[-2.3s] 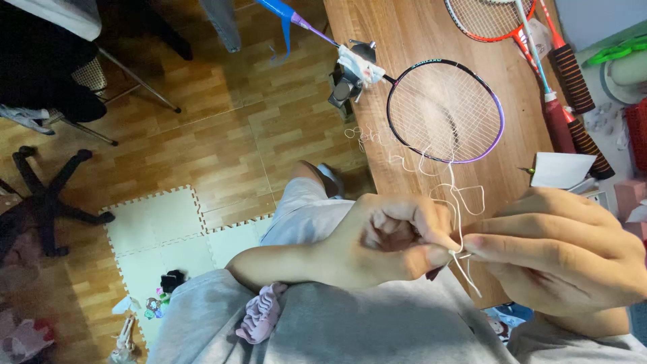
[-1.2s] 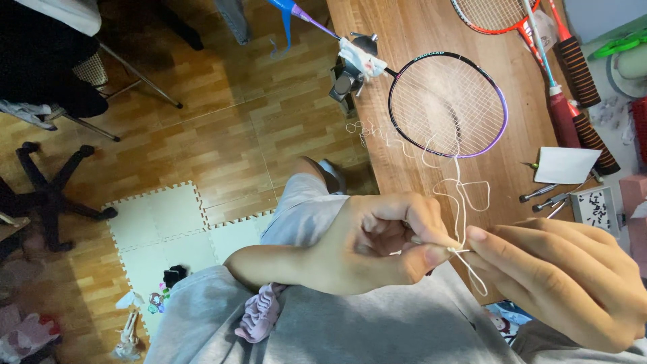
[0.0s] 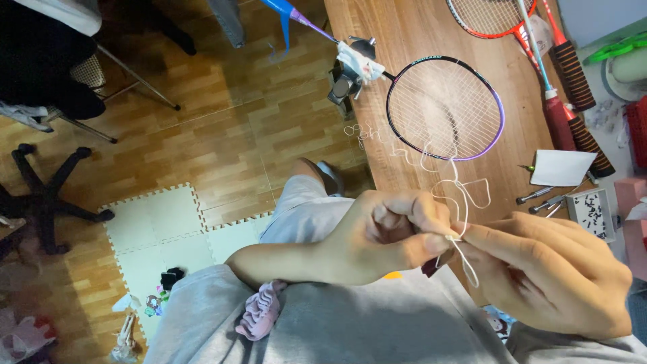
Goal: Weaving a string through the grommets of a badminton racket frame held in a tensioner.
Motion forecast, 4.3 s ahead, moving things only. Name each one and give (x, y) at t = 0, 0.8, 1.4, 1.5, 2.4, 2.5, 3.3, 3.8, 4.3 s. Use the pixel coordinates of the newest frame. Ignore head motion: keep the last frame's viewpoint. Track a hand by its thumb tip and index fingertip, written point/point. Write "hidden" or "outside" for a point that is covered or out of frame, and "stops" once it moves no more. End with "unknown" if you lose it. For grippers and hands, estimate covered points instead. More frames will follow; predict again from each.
white racket string: (463, 227) (458, 225) (462, 225) (463, 226) (482, 225) (479, 231) (430, 181) (412, 180) (420, 175)
left hand: (438, 245)/(424, 255) (433, 243)/(425, 251) (435, 244)/(424, 255) (437, 243)/(424, 253) (456, 261)/(465, 257) (450, 266)/(457, 259) (414, 191)/(415, 175) (413, 204)/(419, 170) (406, 179)/(405, 170)
right hand: (476, 237)/(482, 219) (490, 241)/(482, 217) (486, 243)/(478, 217) (474, 243)/(474, 218) (511, 236)/(517, 208) (478, 254)/(483, 199) (430, 192)/(441, 177) (427, 195)/(425, 193) (447, 180)/(455, 177)

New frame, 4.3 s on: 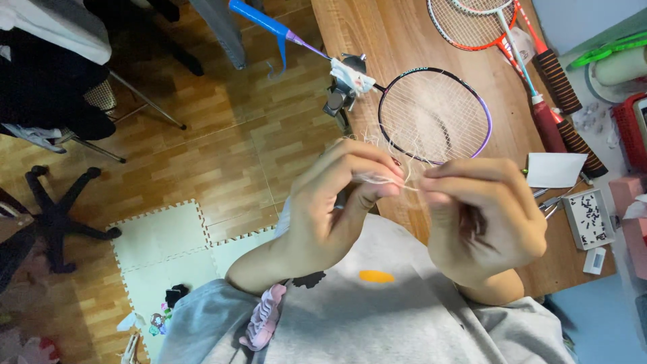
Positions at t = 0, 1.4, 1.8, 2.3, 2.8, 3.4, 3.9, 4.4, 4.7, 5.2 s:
white racket string: (404, 182) (435, 186) (414, 242) (415, 193) (414, 162) (419, 139) (401, 115) (400, 107) (407, 115) (415, 144)
left hand: (391, 186)/(390, 178) (415, 195)/(410, 189) (412, 226)/(390, 225) (416, 204)/(400, 208) (422, 179)/(405, 181) (394, 121)/(385, 131) (363, 66)/(364, 75) (369, 78)/(366, 44) (379, 117)/(389, 68) (371, 146)/(377, 104)
right hand: (428, 186)/(437, 182) (479, 192)/(463, 195) (439, 204)/(440, 205) (442, 199)/(442, 207) (453, 203)/(454, 194) (447, 158)/(453, 158) (444, 139)/(454, 132) (450, 117)/(462, 115) (465, 134)/(472, 142) (445, 188)/(455, 193)

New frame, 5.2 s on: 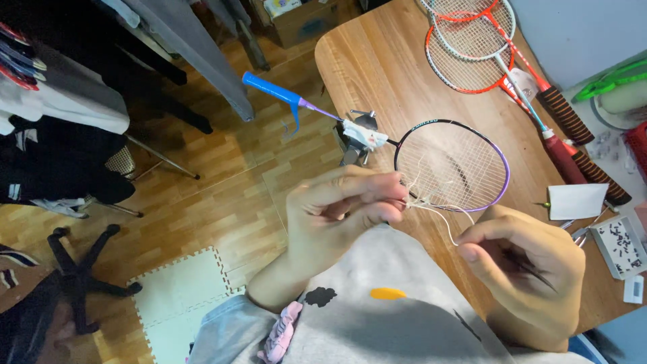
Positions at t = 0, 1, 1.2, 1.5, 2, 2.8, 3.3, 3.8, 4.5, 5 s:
white racket string: (430, 205) (412, 231) (413, 232) (419, 236) (417, 229) (416, 226) (421, 215) (431, 212) (434, 218) (433, 222)
metal tweezers: hidden (484, 237) (452, 241) (489, 274) (429, 248) (424, 246) (422, 235) (420, 224) (439, 220) (442, 227)
left hand: (392, 213)/(393, 178) (388, 230)/(356, 226) (387, 231)/(357, 225) (389, 233)/(360, 232) (392, 239)/(392, 228) (395, 244)/(400, 237) (395, 246)/(403, 230) (408, 245)/(418, 222) (413, 229)/(426, 211) (416, 232)/(427, 224)
right hand: (462, 240)/(472, 244) (485, 238)/(475, 183) (485, 232)/(462, 199) (479, 281)/(478, 253) (455, 276)/(443, 236) (456, 275)/(436, 229) unknown

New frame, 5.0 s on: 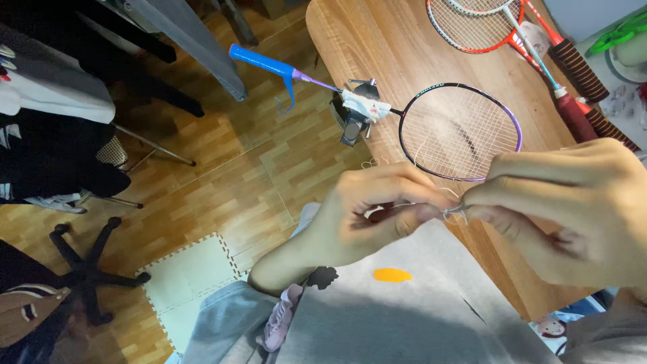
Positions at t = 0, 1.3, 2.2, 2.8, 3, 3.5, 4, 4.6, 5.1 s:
white racket string: (447, 204) (439, 200) (441, 196) (444, 200) (442, 213) (426, 186) (414, 172) (413, 190) (420, 193)
metal tweezers: (457, 209) (485, 190) (464, 192) (573, 177) (564, 184) (466, 189) (464, 172) (428, 183) (440, 173)
left hand: (428, 216)/(442, 208) (423, 207)/(436, 197) (429, 205)/(430, 195) (433, 209)/(410, 215) (436, 222)/(416, 220) (422, 193)/(398, 192) (412, 169)/(400, 178) (401, 181)/(389, 184) (420, 186)/(412, 181)
right hand: (480, 210)/(472, 197) (464, 196)/(470, 192) (456, 188)/(466, 189) (469, 185)/(466, 194) (464, 192)/(466, 206) (443, 179)/(452, 188) (433, 168)/(440, 170) (442, 190)/(445, 178) (447, 191)/(439, 189)

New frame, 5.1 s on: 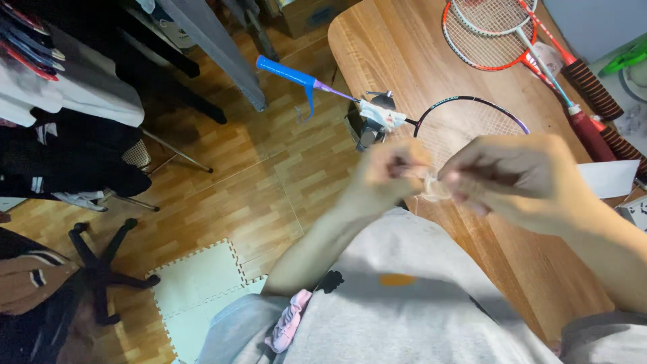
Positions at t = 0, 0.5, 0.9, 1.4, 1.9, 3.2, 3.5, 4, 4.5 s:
white racket string: (430, 187) (402, 173) (422, 170) (435, 173) (417, 185) (425, 177) stops
metal tweezers: (449, 166) (460, 158) (471, 162) (495, 154) (548, 177) (488, 204) (486, 205) (498, 212) (505, 205)
left hand: (430, 182)/(422, 177) (419, 174)/(436, 140) (434, 175)/(443, 161) (425, 190)/(424, 181) (401, 201)/(392, 194) (412, 192)/(408, 189) (411, 192)/(402, 190) (412, 184)/(414, 177) (415, 191)/(416, 177)
right hand: (455, 184)/(448, 183) (472, 156)/(468, 157) (487, 162)/(474, 156) (463, 172)/(467, 166) (509, 175)/(494, 182) (433, 189)/(444, 181) (431, 184)/(437, 173) (431, 182)/(448, 168) (437, 188)/(445, 175)

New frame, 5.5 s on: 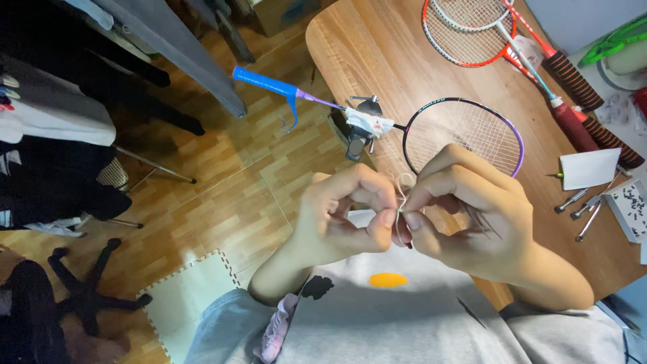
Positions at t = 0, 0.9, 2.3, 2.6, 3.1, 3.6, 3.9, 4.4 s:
white racket string: (402, 202) (411, 192) (427, 199) (408, 189) (393, 185) (447, 213) (431, 225) (433, 206)
metal tweezers: (481, 222) (489, 217) (534, 177) (543, 230) (536, 236) (529, 243) (524, 247) hidden
left hand: (390, 213)/(388, 204) (400, 203)/(401, 191) (411, 222)/(407, 209) (378, 198)/(372, 191) (348, 163)/(341, 158) (424, 216)/(429, 215) (396, 206)/(414, 222) (407, 205)/(391, 194)
right hand: (409, 211)/(416, 201) (424, 206)/(433, 194) (442, 197)/(448, 200) (458, 210)/(470, 204) unknown

